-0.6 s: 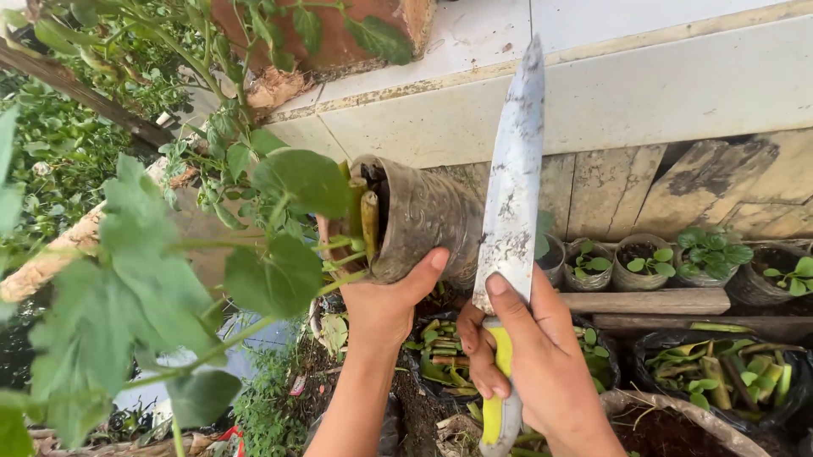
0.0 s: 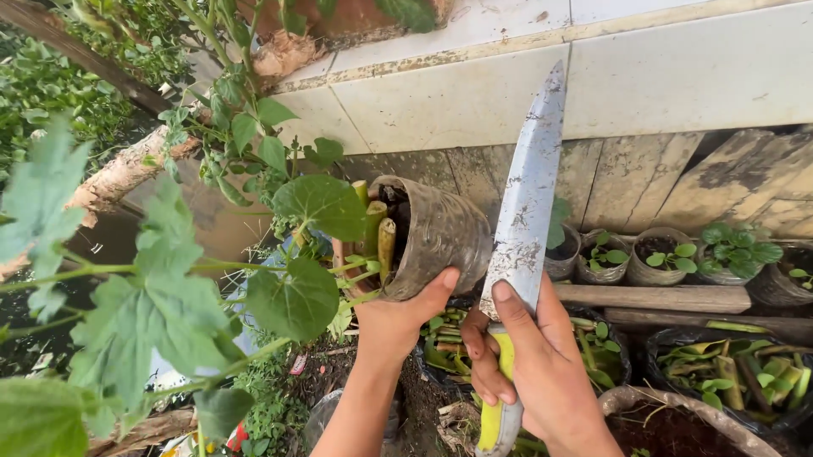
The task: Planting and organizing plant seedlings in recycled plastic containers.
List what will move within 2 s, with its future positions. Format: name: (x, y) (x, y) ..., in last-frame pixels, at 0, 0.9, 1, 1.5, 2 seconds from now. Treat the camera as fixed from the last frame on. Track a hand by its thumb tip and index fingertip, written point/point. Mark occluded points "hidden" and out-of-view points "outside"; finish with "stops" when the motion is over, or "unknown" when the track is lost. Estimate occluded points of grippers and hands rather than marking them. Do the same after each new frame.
plastic cup with leafy seedling: (426, 239) (420, 248) (415, 244) (407, 245) (406, 239)
large knife with yellow-grey handle: (517, 254) (501, 256) (494, 258) (479, 275) (478, 270)
left hand: (452, 274)/(363, 198) (437, 275)/(356, 211) (432, 274)/(345, 219) (421, 271)/(335, 225) (435, 278)/(384, 222)
right hand: (502, 286)/(487, 262) (482, 276)/(475, 245) (476, 280)/(468, 248) (469, 283)/(457, 272) (469, 280)/(456, 274)

